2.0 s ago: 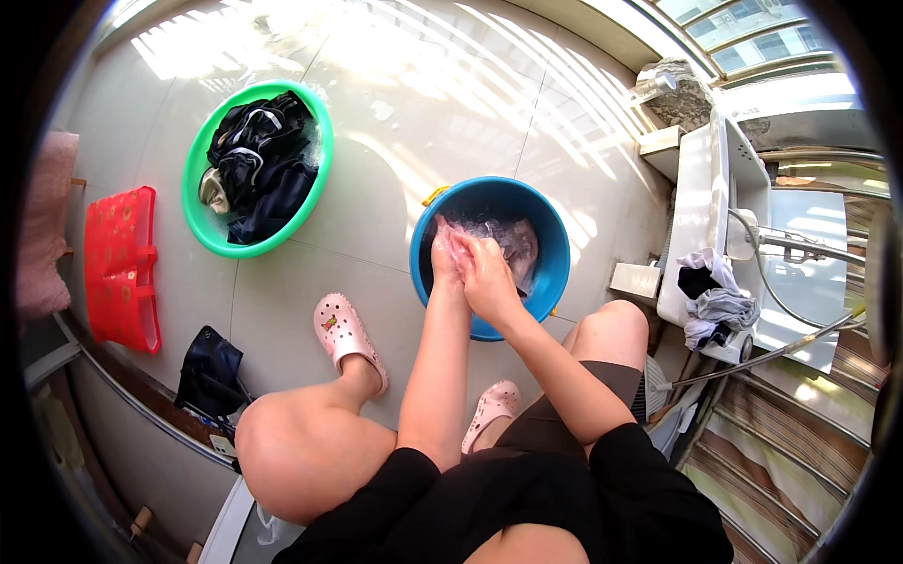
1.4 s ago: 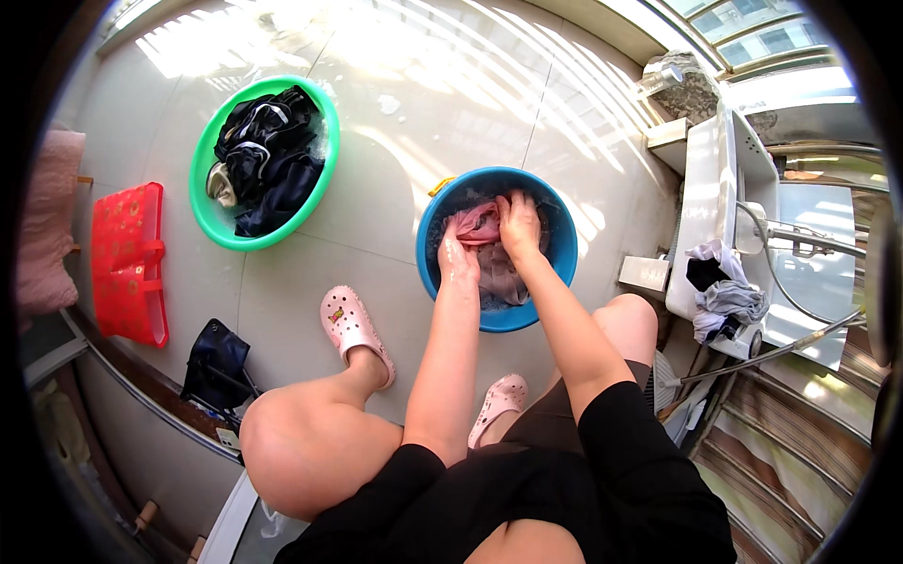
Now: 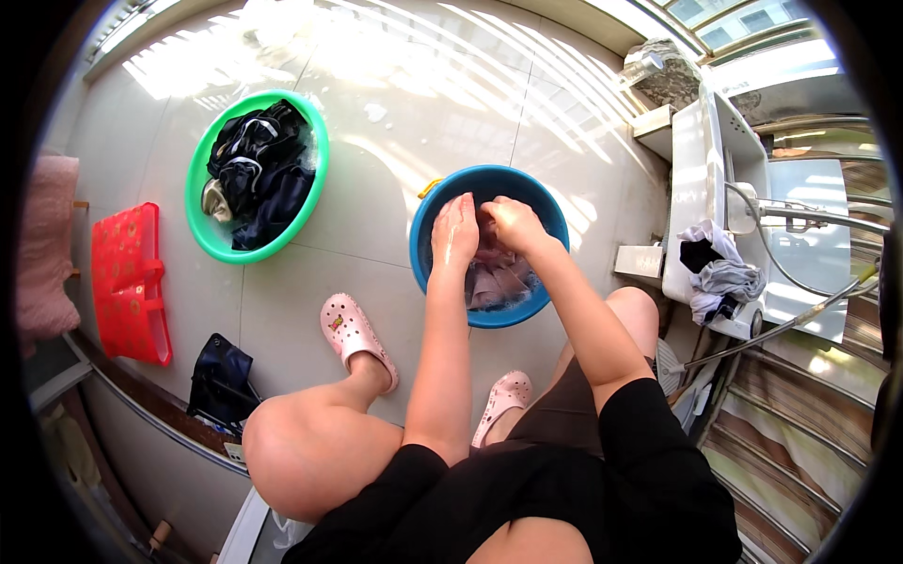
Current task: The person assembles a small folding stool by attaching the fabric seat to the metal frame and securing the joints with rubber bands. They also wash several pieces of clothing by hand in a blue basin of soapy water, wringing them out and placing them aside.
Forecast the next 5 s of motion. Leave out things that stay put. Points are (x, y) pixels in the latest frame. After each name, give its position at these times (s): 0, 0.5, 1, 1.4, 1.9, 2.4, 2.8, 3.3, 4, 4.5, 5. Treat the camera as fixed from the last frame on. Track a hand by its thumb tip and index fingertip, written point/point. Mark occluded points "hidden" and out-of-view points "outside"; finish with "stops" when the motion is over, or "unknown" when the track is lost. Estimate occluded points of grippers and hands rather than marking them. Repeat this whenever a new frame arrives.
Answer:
pink garment: (484, 230) (490, 194) (486, 194) (484, 193) (516, 184) (581, 185) (775, 231) (734, 244) (711, 259) stops
mauve-grey garment: (497, 279) (497, 279) (497, 279) (497, 279) (497, 279) (497, 279) (497, 279) (486, 248) (494, 236) (470, 231) (483, 224)
left hand: (466, 194)/(469, 194) (453, 188)/(491, 171) (450, 191)/(489, 184) (463, 210)/(486, 202) (470, 176)/(492, 164) (500, 188)/(521, 191) (478, 199)/(493, 206) (455, 212)/(447, 206) (457, 215)/(493, 224) (462, 214)/(481, 213) (472, 219)/(460, 214)
right hand: (494, 224)/(485, 217) (483, 209)/(494, 184) (472, 193)/(480, 193) (465, 202)/(465, 205) (506, 212)/(517, 171) (613, 168)/(604, 154) (806, 287)/(810, 268) (737, 277)/(741, 255) (489, 238)/(493, 220) (448, 231)/(465, 234) (496, 245)/(500, 220)

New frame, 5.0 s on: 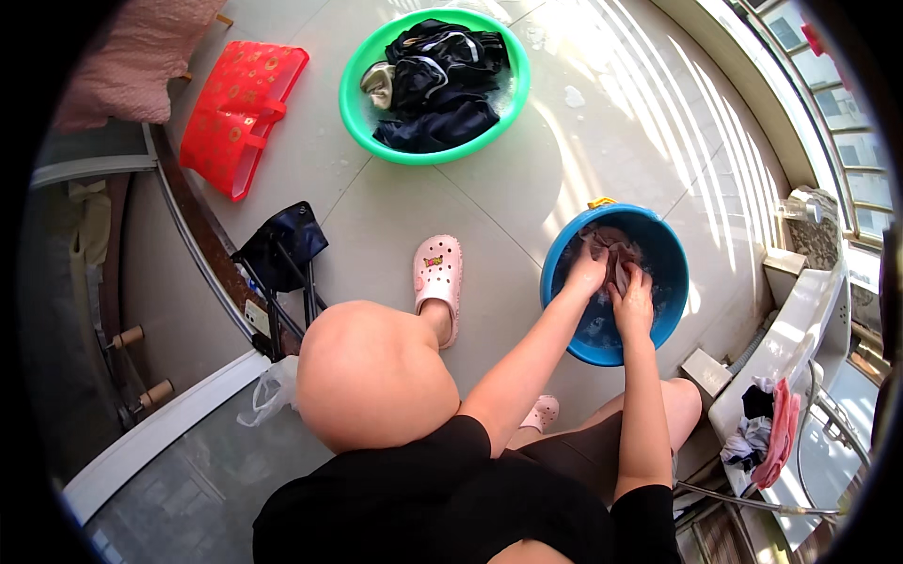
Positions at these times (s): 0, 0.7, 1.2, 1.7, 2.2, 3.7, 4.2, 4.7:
mauve-grey garment: (612, 257) (623, 254) (622, 256) (602, 257) (602, 266) (670, 279) (641, 284) (646, 265)
left hand: (606, 247)/(596, 234) (627, 234)/(641, 244) (607, 232)/(612, 233) (591, 225)/(619, 241) (594, 246)/(608, 251) (660, 241)/(679, 252) (653, 234)/(660, 259) (640, 238)/(647, 247)
right hand: (613, 282)/(629, 264) (606, 266)/(628, 257) (631, 258)/(653, 252) (597, 266)/(613, 247) (607, 248)/(614, 256) (694, 261)/(689, 243) (624, 274)/(635, 267) (662, 238)/(652, 244)

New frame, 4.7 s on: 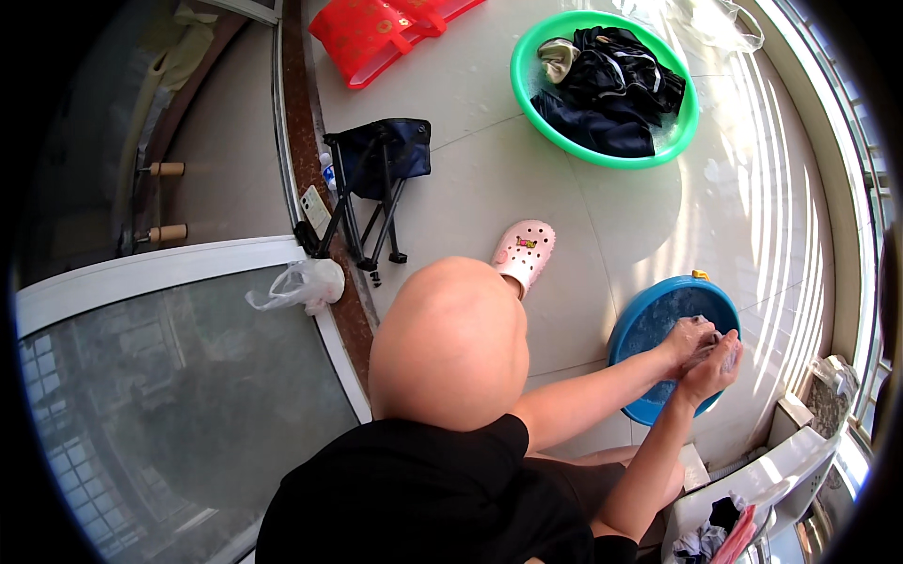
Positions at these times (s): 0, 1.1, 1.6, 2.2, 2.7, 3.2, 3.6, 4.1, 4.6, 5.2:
mauve-grey garment: (710, 348) outside (712, 550) (729, 561) stops
folding stool with leaf-print seat: (375, 176) (375, 176) (375, 176) (375, 176) (375, 176) (375, 176) (374, 178) (456, 186) (547, 242) (496, 181)
left hand: (712, 323)/(714, 334) (755, 307)/(759, 332) (730, 301)/(731, 322) (729, 307)/(726, 305) outside (353, 203)/(351, 211) (411, 216)/(383, 205) (442, 243)/(439, 234) (501, 293)/(505, 273) (505, 256)/(502, 242)

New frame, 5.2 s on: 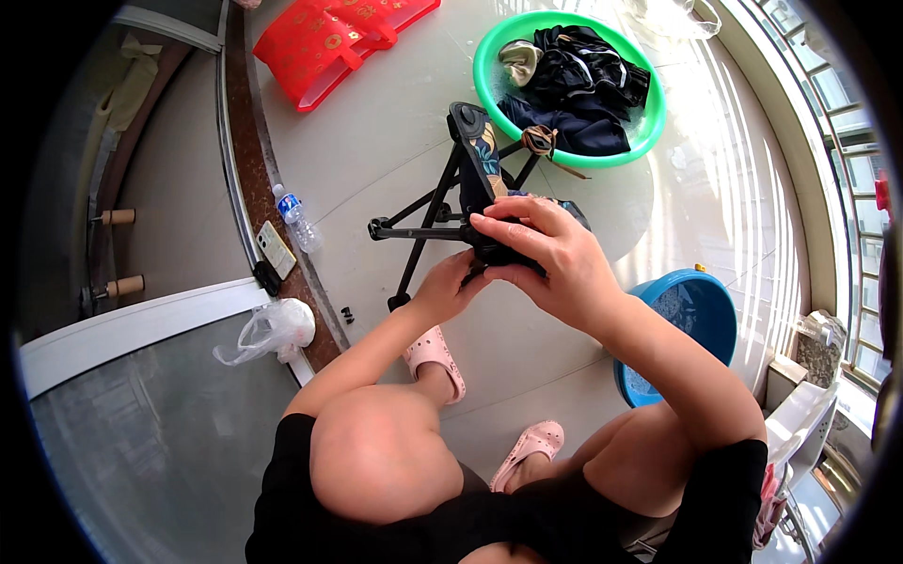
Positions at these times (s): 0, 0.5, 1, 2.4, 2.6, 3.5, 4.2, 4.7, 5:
folding stool with leaf-print seat: (487, 197) (436, 167) (412, 206) (376, 238) (398, 224) (414, 216) stops
left hand: (493, 276)/(487, 262) (482, 216)/(480, 202) (451, 227)/(455, 219) (322, 263)/(322, 246) (359, 215)/(343, 191) (444, 280)/(444, 264) (451, 312)/(453, 299) (445, 295)/(454, 289) (450, 297)/(452, 289)
right hand: (499, 266)/(482, 223) (492, 223)/(462, 211) (481, 300)/(459, 288) (442, 281)/(423, 281) (445, 283)/(431, 285) (499, 317)/(476, 279) (473, 300)/(462, 271) (472, 256)/(484, 243) (462, 267)/(469, 280)

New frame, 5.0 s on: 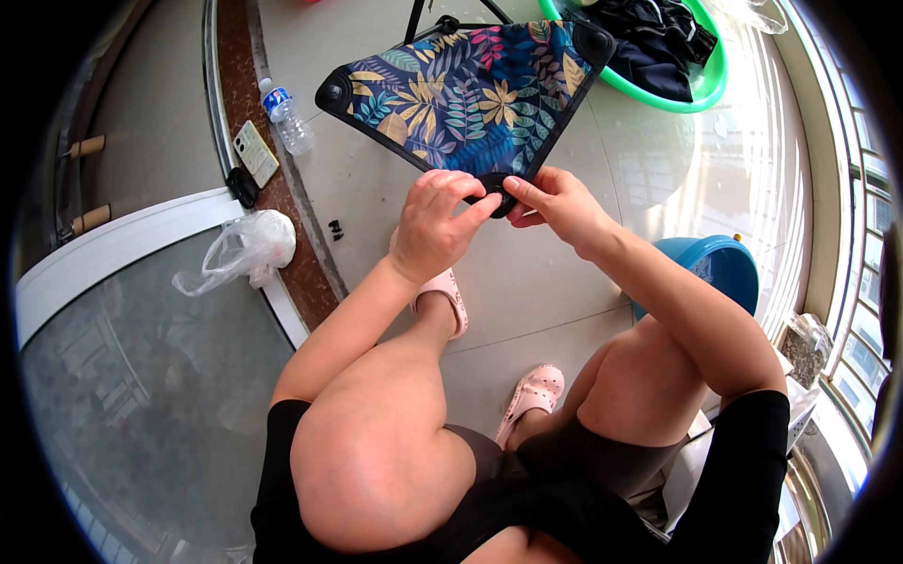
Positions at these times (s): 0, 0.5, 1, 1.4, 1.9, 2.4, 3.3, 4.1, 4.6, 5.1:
folding stool with leaf-print seat: (467, 103) (469, 103) (464, 107) (464, 109) (464, 100) (462, 93) stops
black elastic band: hidden hidden hidden hidden (496, 200) (486, 183) (512, 191) (476, 215) (472, 194) (465, 176)
left hand: (486, 211)/(493, 202) (472, 184)/(473, 183) (471, 197)/(473, 191) (455, 190)/(465, 184) (422, 162)/(450, 162) (459, 187)/(460, 167) (460, 186)/(470, 162) (460, 187)/(462, 160) (484, 195)/(484, 179) (461, 175)/(468, 177)
right hand: (506, 177)/(506, 196) (512, 175)/(517, 181) (518, 179)/(512, 177) (518, 208)/(507, 175) (504, 206)/(505, 212) (524, 163)/(521, 169) (536, 179)/(521, 174) (496, 193)/(483, 159) (497, 172)/(481, 145) (489, 172)/(492, 171)

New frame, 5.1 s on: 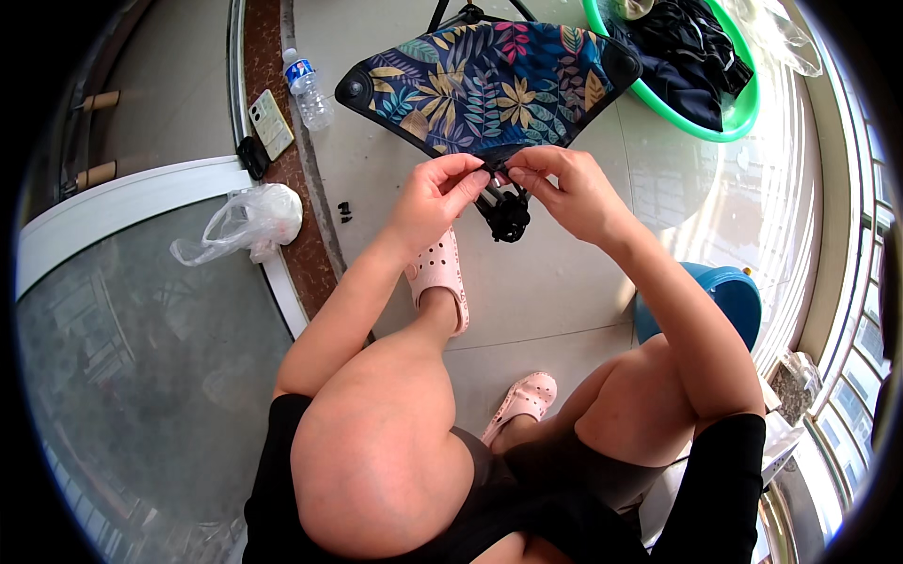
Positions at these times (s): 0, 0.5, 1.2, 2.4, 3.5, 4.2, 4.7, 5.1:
black elastic band: (498, 183) (496, 196) (502, 270) (512, 222) (506, 224) (505, 236) stops
left hand: (484, 174)/(490, 177) (485, 198)/(495, 197) (477, 256)/(484, 269) (502, 218)/(505, 198) (510, 209)/(503, 185) (489, 201)/(499, 193) (503, 197)/(504, 187) (504, 198)/(493, 186)
right hand: (512, 175)/(515, 174) (518, 194)/(504, 183) (539, 263)/(543, 262) (535, 229)/(540, 223) (530, 201)/(537, 193) (523, 202)/(529, 195) (531, 200)/(536, 191) (530, 191)/(531, 193)

